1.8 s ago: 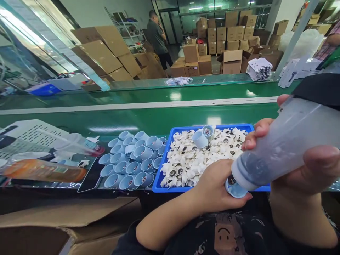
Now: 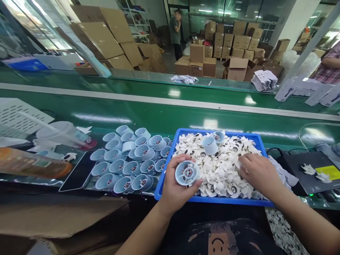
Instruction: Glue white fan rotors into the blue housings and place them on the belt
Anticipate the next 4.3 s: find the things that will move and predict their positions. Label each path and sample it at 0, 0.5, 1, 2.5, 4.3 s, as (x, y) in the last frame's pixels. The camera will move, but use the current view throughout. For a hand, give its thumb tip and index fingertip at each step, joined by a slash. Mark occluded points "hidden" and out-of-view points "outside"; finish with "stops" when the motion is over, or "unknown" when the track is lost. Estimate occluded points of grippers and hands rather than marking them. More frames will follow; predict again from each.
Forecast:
translucent glue bottle with green lid: (334, 152) (334, 152) hidden hidden (326, 165)
light blue fan housing: (186, 174) (219, 183) (205, 175) (212, 125) (212, 125)
light blue fan housing: (210, 145) (210, 145) (210, 145) (186, 142) (191, 168)
white fan rotor: (242, 169) (224, 182) (205, 174) hidden hidden
left hand: (201, 180)/(189, 161) (219, 185)/(225, 171) (211, 184)/(208, 157) (188, 151)/(181, 135) (200, 173)/(190, 157)
right hand: (244, 165)/(242, 165) (227, 184)/(222, 181) (247, 198)/(240, 191) unknown

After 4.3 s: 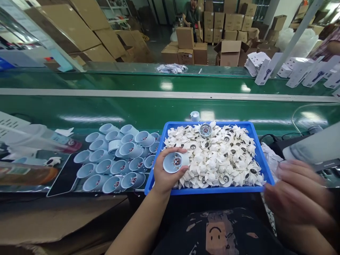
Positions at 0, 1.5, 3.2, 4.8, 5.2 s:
translucent glue bottle with green lid: (318, 147) hidden (332, 156) (338, 145) (338, 145)
light blue fan housing: (175, 162) (207, 170) hidden (187, 116) (187, 116)
light blue fan housing: (205, 130) (205, 130) (173, 114) (181, 152) (181, 153)
left hand: (189, 166)/(177, 151) (215, 179)/(212, 156) (180, 123)/(175, 101) (193, 154)/(183, 142) (197, 158)/(181, 142)
right hand: (250, 170)/(247, 157) (222, 187)/(213, 179) (336, 159)/(315, 135) (264, 172)/(260, 165) (243, 164)/(243, 162)

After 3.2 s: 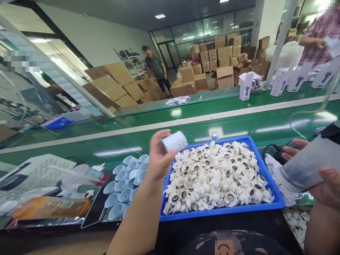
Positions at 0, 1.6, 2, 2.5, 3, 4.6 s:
translucent glue bottle with green lid: (314, 161) (307, 152) stops
light blue fan housing: (174, 142) (185, 174) (184, 175) (208, 189) (217, 192) (167, 147)
white fan rotor: hidden hidden (248, 180) (247, 178) (213, 193) hidden
left hand: (180, 149)/(175, 132) (194, 175)/(186, 164) (197, 178)/(183, 165) (216, 204)/(210, 177) (220, 194)/(216, 179) (172, 142)/(168, 140)
right hand: (316, 164)/(303, 142) (262, 185)/(261, 178) (248, 179)/(249, 177) (243, 178)/(244, 172) (219, 192)/(212, 187) (248, 221)/(242, 210)

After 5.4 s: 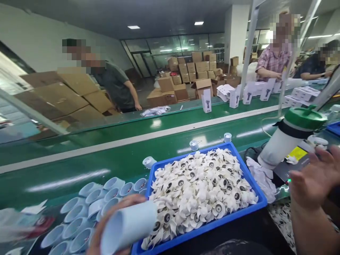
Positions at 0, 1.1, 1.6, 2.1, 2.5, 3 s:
translucent glue bottle with green lid: (287, 137) (315, 156) hidden hidden hidden (253, 166)
light blue fan housing: (129, 225) (263, 218) (227, 207) (153, 202) (162, 198) (194, 199)
white fan rotor: hidden hidden hidden hidden (209, 188) (196, 197)
left hand: (134, 242)/(146, 202) (285, 234)/(271, 213) (241, 225)/(231, 185) (169, 202)/(157, 188) (178, 197)/(159, 188) (202, 203)/(197, 186)
right hand: (288, 170)/(320, 146) (330, 187)/(281, 161) unknown

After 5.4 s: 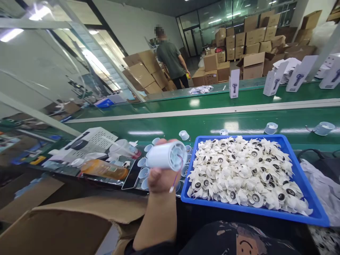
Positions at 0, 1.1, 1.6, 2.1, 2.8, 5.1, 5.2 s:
light blue fan housing: (167, 156) (266, 211) (239, 179) (203, 158) (203, 162) (181, 136) (181, 136)
left hand: (163, 171)/(166, 143) (290, 227)/(280, 198) (249, 191)/(244, 166) (213, 164)/(203, 148) (218, 171)/(201, 153) (168, 167)/(170, 156) (164, 169)/(167, 159)

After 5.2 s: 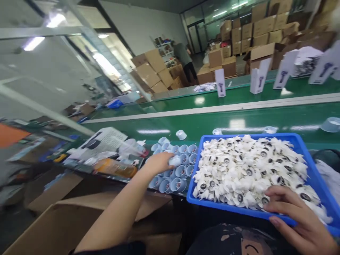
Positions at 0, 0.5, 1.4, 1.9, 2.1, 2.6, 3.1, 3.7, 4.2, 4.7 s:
light blue fan housing: (175, 161) (196, 172) (306, 229) (286, 212) (220, 169) (196, 166) (207, 169) (240, 187) (242, 184) (245, 197)
white fan rotor: hidden hidden hidden hidden hidden hidden (244, 180) (245, 185) (250, 187) (251, 195)

